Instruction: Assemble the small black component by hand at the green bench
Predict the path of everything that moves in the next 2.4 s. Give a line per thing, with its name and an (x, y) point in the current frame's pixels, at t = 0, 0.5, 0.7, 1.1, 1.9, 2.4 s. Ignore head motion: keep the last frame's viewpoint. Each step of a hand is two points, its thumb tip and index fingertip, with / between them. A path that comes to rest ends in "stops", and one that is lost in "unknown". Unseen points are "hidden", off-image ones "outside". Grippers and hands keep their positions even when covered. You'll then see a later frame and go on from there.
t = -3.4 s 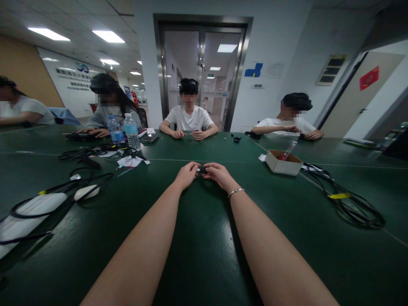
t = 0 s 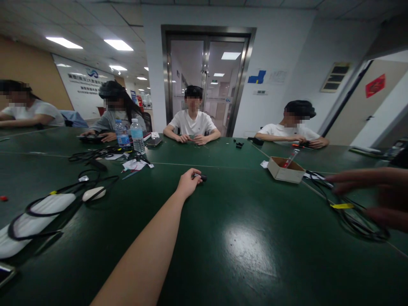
left hand: (199, 176)/(200, 174) (195, 173)/(197, 170) (200, 173)/(200, 172) (198, 168)/(198, 174) stops

